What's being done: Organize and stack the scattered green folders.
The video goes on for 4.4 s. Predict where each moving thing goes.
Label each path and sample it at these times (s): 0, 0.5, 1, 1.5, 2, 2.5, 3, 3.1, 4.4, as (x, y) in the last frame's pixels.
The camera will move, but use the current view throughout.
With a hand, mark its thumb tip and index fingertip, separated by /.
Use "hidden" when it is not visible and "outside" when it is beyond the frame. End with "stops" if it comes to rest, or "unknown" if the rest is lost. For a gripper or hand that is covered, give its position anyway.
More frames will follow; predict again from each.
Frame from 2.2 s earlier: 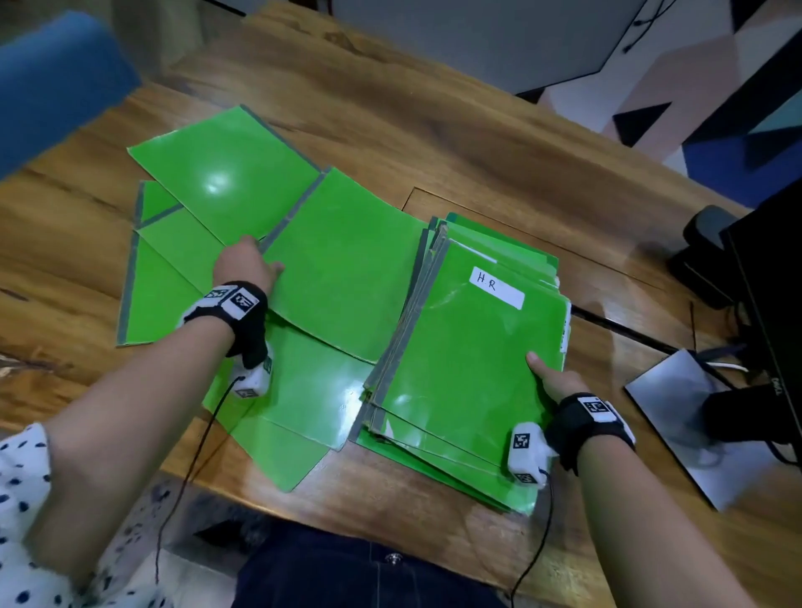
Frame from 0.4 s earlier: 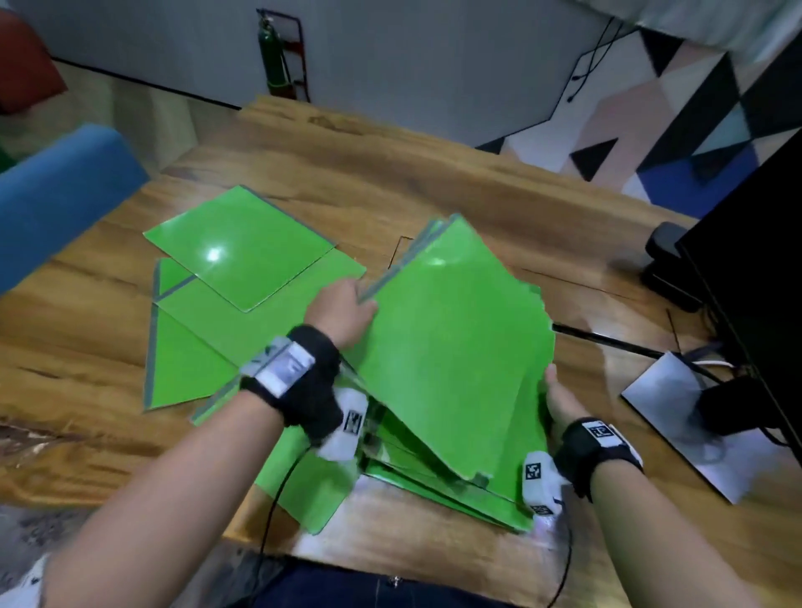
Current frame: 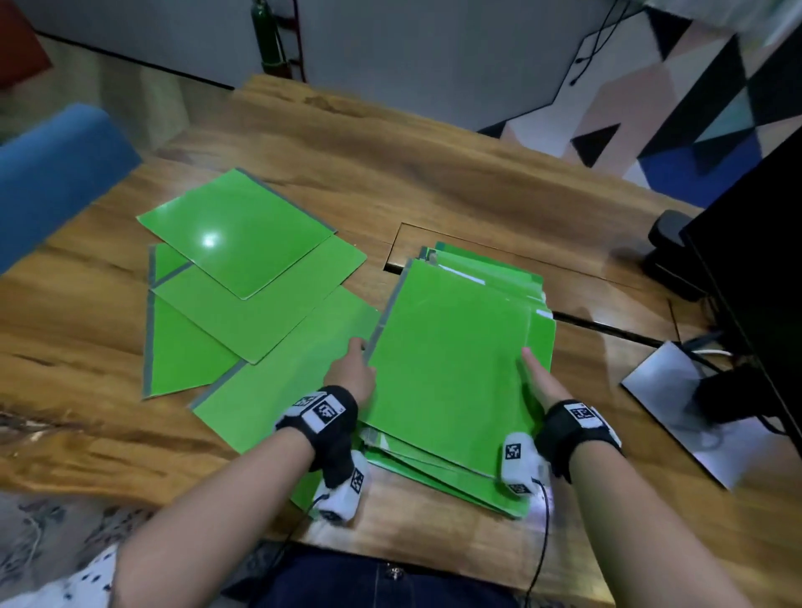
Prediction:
green folder with grey spine: (451, 364) (423, 370) stops
light green folder with grey spine: (263, 307) (263, 307) (255, 304) (359, 289) (383, 336) (392, 337) (395, 341) (377, 350) (359, 298)
pale green folder with grey spine: (291, 366) (291, 366) (291, 366) (251, 350) (317, 295) hidden hidden hidden hidden
left hand: (369, 367)/(365, 349) (315, 356)/(292, 340) (272, 340)/(275, 336) (341, 333)/(360, 327) (324, 328)/(301, 304) (347, 324)/(314, 307) (338, 329)/(311, 324) (317, 329)/(304, 314) (320, 233)/(329, 226)
right hand: (521, 340)/(529, 372) (482, 368)/(523, 391) (480, 371)/(527, 395) (483, 373)/(535, 393) (487, 378)/(538, 395) (488, 378)/(540, 393) (488, 378)/(540, 392) (488, 378)/(539, 393) (465, 388)/(504, 394)

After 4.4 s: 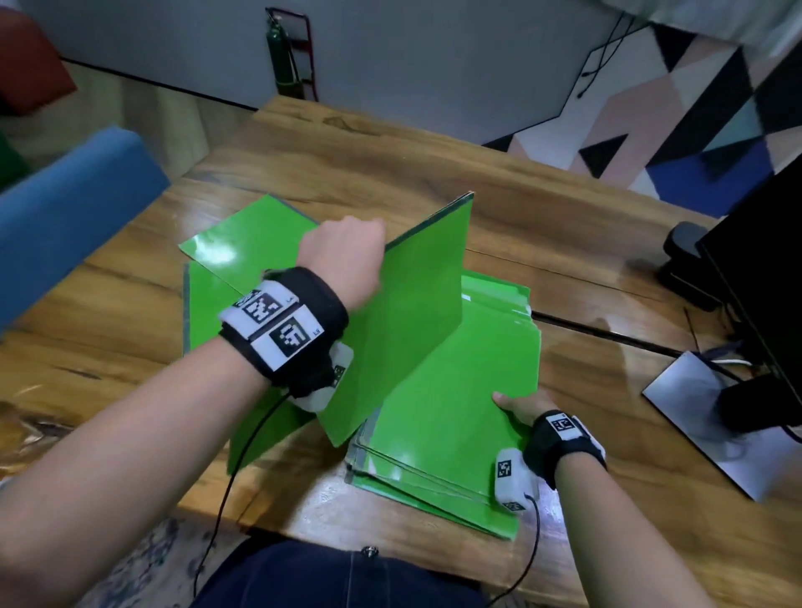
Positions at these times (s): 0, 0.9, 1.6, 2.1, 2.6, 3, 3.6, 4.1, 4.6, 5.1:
glossy green folder with grey spine: (251, 241) (251, 241) (251, 241) (251, 241) (262, 248) (263, 233) (303, 213) (295, 248) (272, 234) (260, 229)
light green folder with grey spine: (395, 313) (410, 347) (445, 388) stops
left hand: (360, 253)/(369, 247) (335, 344)/(329, 331) (397, 381)/(383, 365) unknown
right hand: (489, 398)/(527, 404) (496, 401)/(508, 406) (488, 385)/(519, 403) (482, 378)/(520, 400) (480, 378)/(517, 400) (482, 380)/(523, 402) (486, 382)/(523, 401) stops

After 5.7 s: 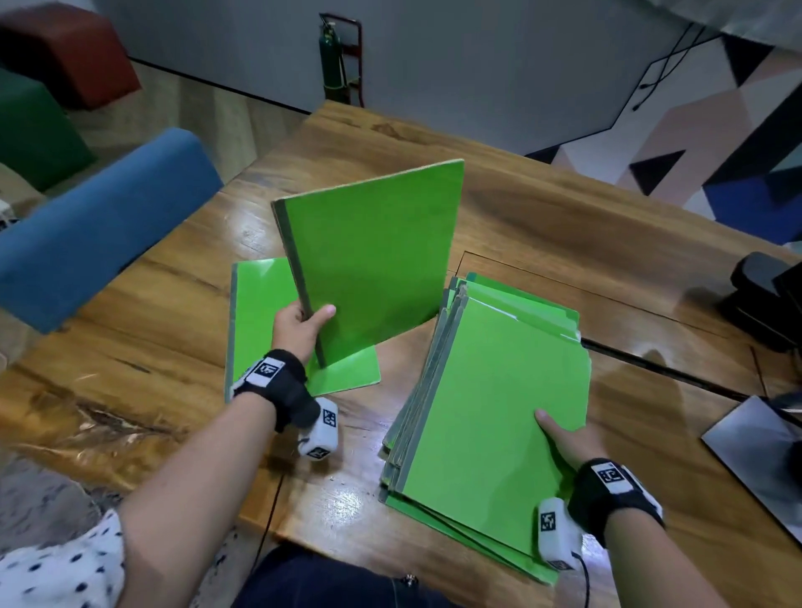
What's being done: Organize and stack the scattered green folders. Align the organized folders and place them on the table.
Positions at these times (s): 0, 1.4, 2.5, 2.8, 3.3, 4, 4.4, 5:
stack of green folders: (493, 424) (493, 424) (501, 395) (492, 351) (541, 274) (538, 278) stops
glossy green folder with grey spine: (370, 259) (438, 278) (497, 390) hidden hidden hidden hidden hidden
green folder with grey spine: (278, 320) (552, 265) hidden hidden hidden hidden hidden hidden
left hand: (332, 309)/(330, 309) (380, 255)/(366, 235) (461, 354)/(412, 355) (453, 339)/(401, 341) (463, 295)/(432, 256) (432, 212)/(446, 190) (461, 206)/(460, 184) (455, 216)/(442, 194)
right hand: (531, 414)/(562, 437) (537, 416)/(560, 431) (536, 366)/(557, 410) (526, 345)/(562, 363) (551, 326)/(599, 320) (636, 272)/(622, 257) (686, 270)/(633, 254) (576, 175)/(597, 138)

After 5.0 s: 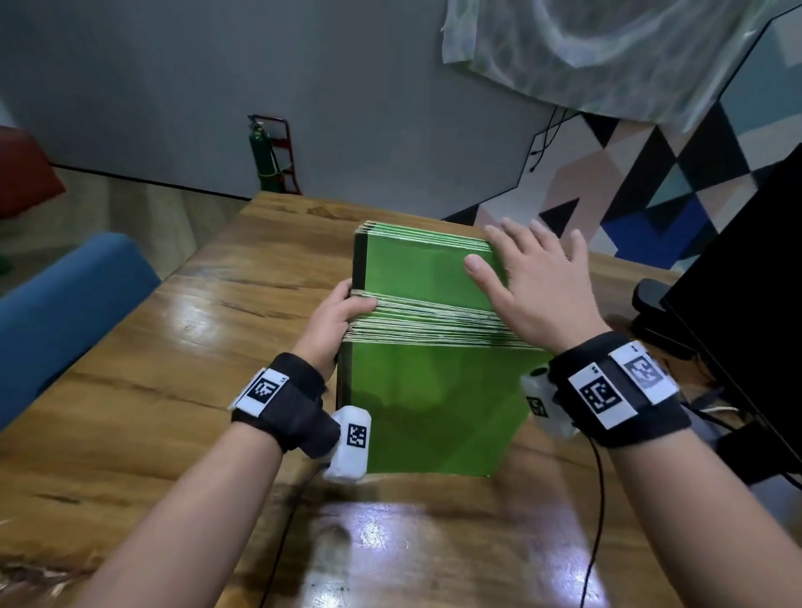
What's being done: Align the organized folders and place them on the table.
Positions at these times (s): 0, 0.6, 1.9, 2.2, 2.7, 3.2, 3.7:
stack of green folders: (436, 351) (450, 346) (447, 345) (451, 352) (450, 352) (480, 415) (535, 425)
left hand: (381, 296)/(369, 276) (367, 286)/(389, 291) (364, 296)/(358, 277) (388, 423)/(360, 369) (374, 443)/(357, 398) (441, 449)/(404, 434) (509, 442)/(466, 430)
right hand: (467, 256)/(482, 221) (577, 242)/(552, 251) (546, 328)/(514, 320) (538, 351)/(542, 348) (476, 435)/(496, 424) (534, 446)/(542, 444) (597, 455)/(610, 460)

